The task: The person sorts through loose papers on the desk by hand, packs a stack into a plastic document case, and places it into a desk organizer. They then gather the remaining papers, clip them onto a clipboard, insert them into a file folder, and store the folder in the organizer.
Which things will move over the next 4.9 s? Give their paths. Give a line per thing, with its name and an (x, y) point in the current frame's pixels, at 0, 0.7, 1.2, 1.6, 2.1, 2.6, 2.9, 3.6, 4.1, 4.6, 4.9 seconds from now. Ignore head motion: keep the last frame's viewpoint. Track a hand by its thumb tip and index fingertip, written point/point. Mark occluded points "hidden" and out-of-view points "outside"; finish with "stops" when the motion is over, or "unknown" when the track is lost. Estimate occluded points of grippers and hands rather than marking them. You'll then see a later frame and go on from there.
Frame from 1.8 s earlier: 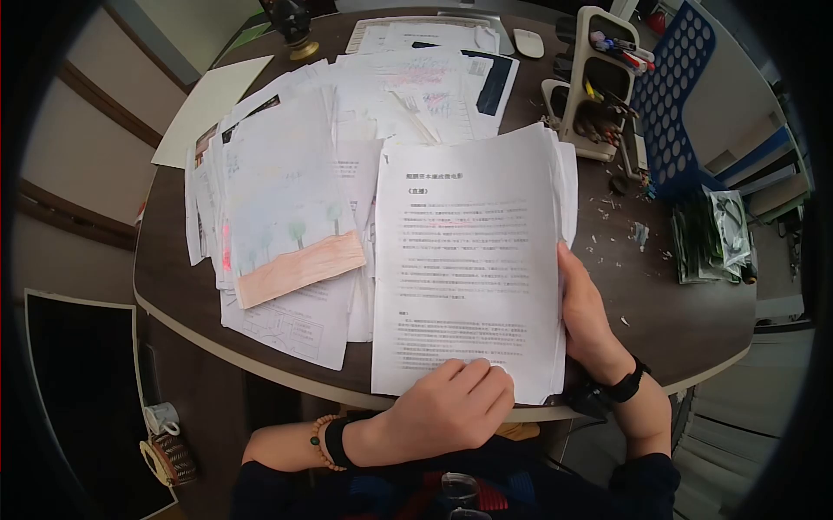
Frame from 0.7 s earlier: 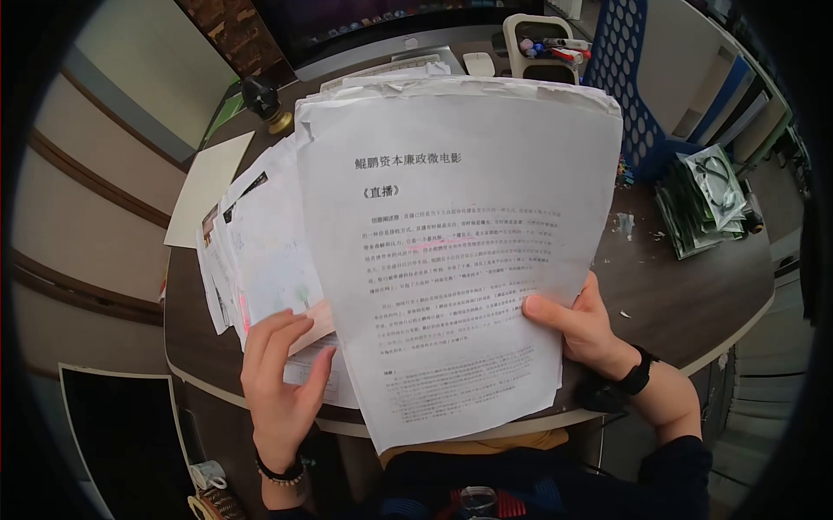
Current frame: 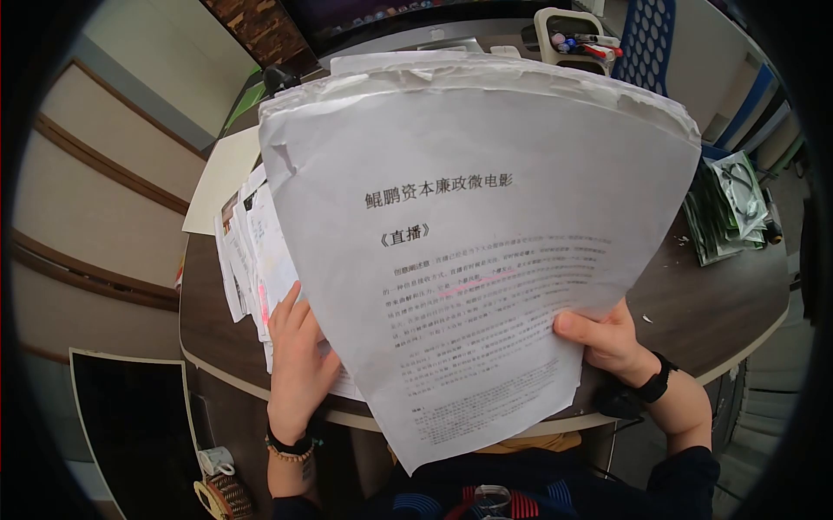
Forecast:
thick stack of papers: (474, 266) (465, 276) (461, 277) (469, 279) (493, 279) (502, 272) (499, 281) (489, 287) stops
crayon drawing of trees: (275, 253) (276, 285) (225, 290) (235, 262) (481, 309) (511, 336) (507, 335) (476, 296) (494, 292) stops
printed table sheet with pink stains: hidden hidden hidden hidden (305, 246) (305, 246) (305, 246) (305, 246) (299, 242) (311, 245) (357, 251)
left hand: (340, 343)/(337, 310) (296, 316)/(296, 311) (211, 365)/(197, 349) (220, 386)/(188, 368) (504, 426)/(525, 400) (537, 455)/(562, 429) (480, 439)/(516, 404) (479, 407)/(495, 358) (329, 324)/(319, 296) (319, 332)/(317, 319) (348, 338)/(345, 331)
right hand: (559, 322)/(543, 275) (556, 326)/(542, 275) (556, 325)/(541, 275) (552, 318)/(533, 283) (546, 278)/(538, 254) (554, 284)/(574, 225) (553, 285)/(573, 222) (534, 289)/(539, 248) (545, 278)/(537, 262) (538, 286)/(534, 256) (539, 286)/(534, 261)

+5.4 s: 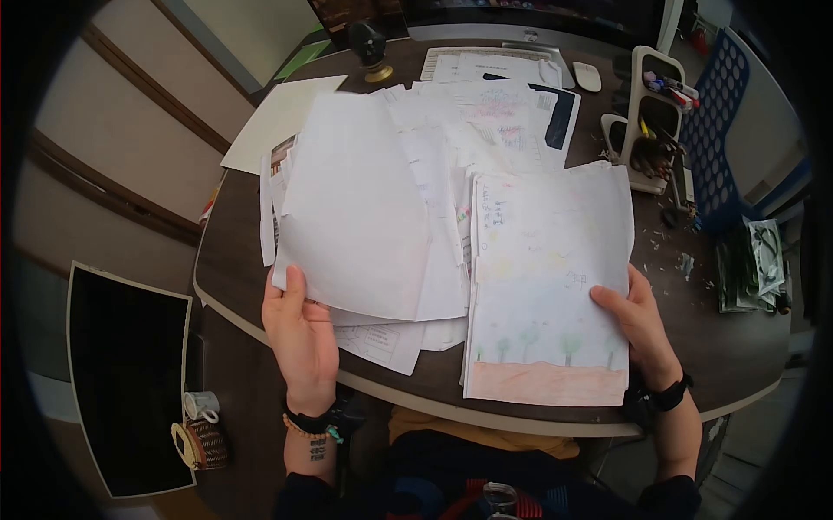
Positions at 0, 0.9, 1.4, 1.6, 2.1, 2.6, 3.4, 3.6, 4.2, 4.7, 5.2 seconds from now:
thick stack of papers: (549, 286) (548, 286) (557, 275) (570, 251) (579, 242) (617, 249) (559, 276) (559, 275) (547, 279) (548, 280) (558, 275)
printed table sheet with pink stains: (354, 214) (547, 286) (547, 276) (555, 259) (554, 256) (601, 224) hidden hidden hidden hidden hidden
question worksheet with red and blue writing: (440, 227) (440, 227) (440, 227) (440, 227) (402, 209) (552, 254) (560, 279) (559, 279) (548, 282) (548, 282) (558, 280)
handwritten notes sheet: hidden hidden hidden hidden hidden (389, 221) (389, 221) (389, 221) (389, 221) (383, 217) (408, 215)
left hand: (290, 268)/(298, 243) (583, 393)/(602, 351) (434, 327)/(433, 273) (427, 324)/(426, 278) (409, 302)/(416, 276) (537, 377)/(555, 336) (570, 397)/(590, 351) (512, 359)/(517, 297) (429, 310)/(426, 278) (425, 302)/(426, 290) (434, 274)/(437, 255)
right hand: (596, 290)/(592, 267) (593, 291)/(588, 265) (599, 291)/(588, 271) (617, 288)/(603, 262) (630, 294)/(615, 262) (611, 285)/(600, 262) (597, 290)/(587, 274) stops

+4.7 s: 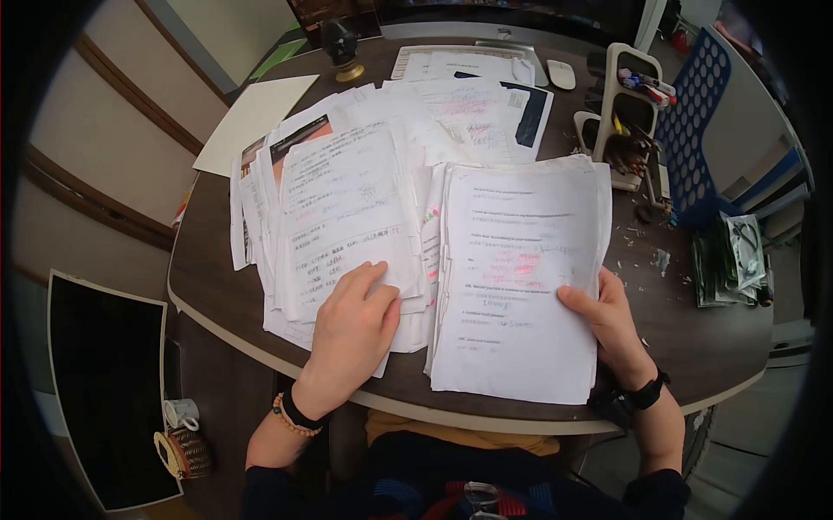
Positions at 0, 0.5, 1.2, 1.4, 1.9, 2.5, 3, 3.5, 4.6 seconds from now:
handwritten notes sheet: (349, 218) (371, 216) (529, 280) (517, 281) (520, 283) (518, 282) hidden hidden hidden
mostly blank sheet with one column of writing: hidden hidden (358, 228) (358, 228) (347, 221) (348, 203) (504, 259) (521, 286) (516, 284)
floor plan sheet: hidden hidden hidden hidden hidden (356, 225) (356, 225) (356, 225) (371, 207)
left hand: (392, 304)/(392, 292) (396, 277)/(398, 257) (552, 391)/(563, 371) (529, 395)/(541, 352) (391, 312)/(389, 272) (354, 272)/(356, 275) (523, 380)/(535, 352) (538, 396)/(552, 366) (371, 288)/(379, 238)
right hand: (564, 289)/(557, 269) (567, 290)/(558, 272) (597, 260)/(564, 261) (570, 282)/(559, 267) (564, 288)/(558, 266) (564, 288)/(558, 266) (575, 277)/(563, 265) (580, 269)/(563, 266) (564, 289)/(558, 271)

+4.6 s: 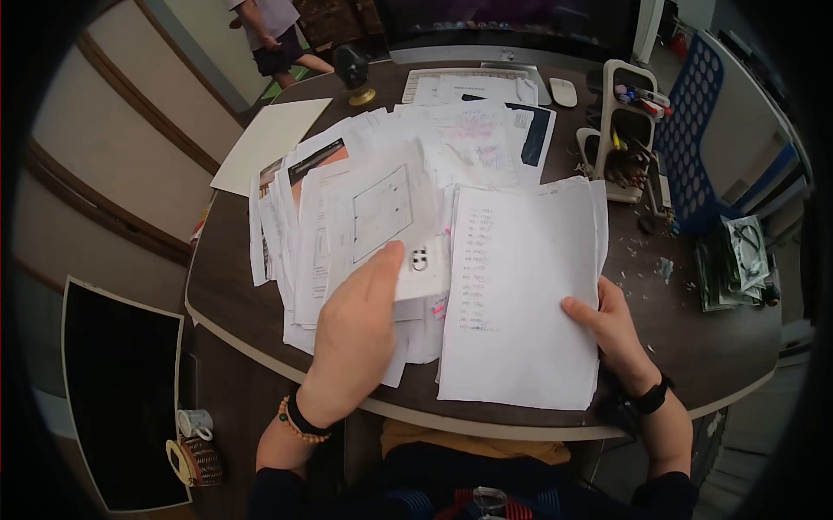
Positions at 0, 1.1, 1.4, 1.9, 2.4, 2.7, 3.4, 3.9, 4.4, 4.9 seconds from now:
thick stack of papers: (523, 294) (522, 293) (520, 295) (521, 295) (523, 292) (559, 283) (523, 296) stops
floor plan sheet: (388, 227) (519, 290) (521, 293) (520, 293) (523, 291) (554, 282) hidden hidden hidden hidden
printed sheet with bar chart: (315, 247) (315, 247) (315, 247) (370, 238) (378, 220) (472, 259) (512, 297) (509, 299) (515, 299) hidden
technical drawing sheet with faint grid: hidden hidden hidden hidden (357, 249) (357, 249) (357, 249) (351, 241) (376, 257) (523, 297)
left hand: (388, 300)/(396, 255) (528, 405)/(530, 344) (400, 320)/(388, 278) (392, 314)/(371, 319) (348, 282)/(346, 279) (484, 359)/(499, 318) (548, 422)/(561, 367) (397, 321)/(392, 291) (419, 320)/(419, 308) (555, 399)/(557, 389)
right hand: (568, 299)/(563, 283) (562, 305)/(562, 279) (562, 305)/(563, 279) (562, 304)/(563, 279) (567, 300)/(564, 281) (573, 295)/(565, 279) (570, 294)/(563, 277) (565, 298)/(562, 280) (567, 298)/(562, 280) (581, 286)/(569, 276)

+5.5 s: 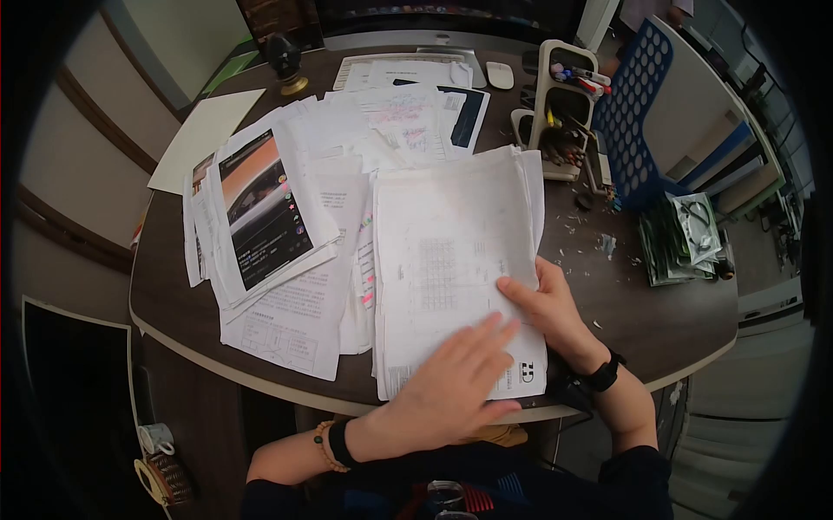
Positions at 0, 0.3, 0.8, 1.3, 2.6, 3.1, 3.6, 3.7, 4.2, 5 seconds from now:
thick stack of papers: (458, 273) (462, 240) (500, 287) (503, 305) (504, 380) (532, 294) (475, 247) (473, 239) (448, 274) (448, 278)
technical drawing sheet with faint grid: (456, 276) (463, 267) (510, 358) (507, 371) hidden (508, 337) (438, 264) (458, 247) (437, 278) (443, 279)
left hand: (502, 391)/(503, 354) (390, 275)/(345, 217) (417, 322)/(375, 240) (432, 324)/(398, 252) (437, 398)/(438, 343) (459, 363)/(436, 300) (383, 381)/(375, 354) (326, 319)/(316, 289) (289, 264)/(280, 230) (244, 227)/(249, 231)
right hand: (501, 280)/(496, 265) (527, 274)/(517, 253) (563, 305)/(576, 266) (539, 311)/(580, 269) (583, 345)/(568, 316) (559, 314)/(564, 276) (535, 257)/(526, 219) (518, 250)/(507, 221) (493, 277)/(483, 270) (492, 284)/(480, 280)

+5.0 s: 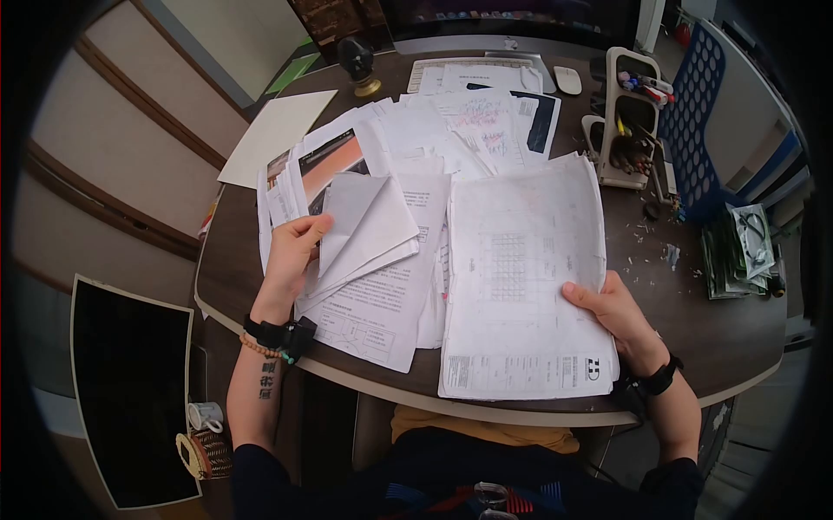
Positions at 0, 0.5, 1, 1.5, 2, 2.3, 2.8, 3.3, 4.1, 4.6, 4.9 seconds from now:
thick stack of papers: (526, 279) (526, 281) (531, 283) (523, 286) (514, 290) (516, 289) (514, 288) (515, 286) (564, 275) (555, 284) (574, 280)
color phone screenshot printout: (341, 195) (343, 200) (530, 281) (518, 283) (506, 290) (511, 289) (511, 286) (513, 286) (551, 256) (546, 288) hidden
floor plan sheets with yellowish stain: hidden (346, 198) (346, 198) (346, 198) (346, 198) (346, 198) (347, 192) (351, 191) (474, 269) (480, 270) (497, 273)
left hand: (328, 221)/(332, 226) (331, 218)/(329, 213) (555, 379)/(553, 374) (541, 381)/(540, 373) (554, 388)/(551, 376) (394, 250)/(376, 226) (361, 228)/(355, 234) (334, 220)/(346, 226) (511, 358)/(528, 341) (456, 357)/(428, 361) (508, 368)/(525, 357)
right hand: (566, 287)/(555, 283) (567, 288)/(554, 282) (579, 276)/(561, 284) (578, 267)/(553, 279) (559, 295)/(551, 294) stops

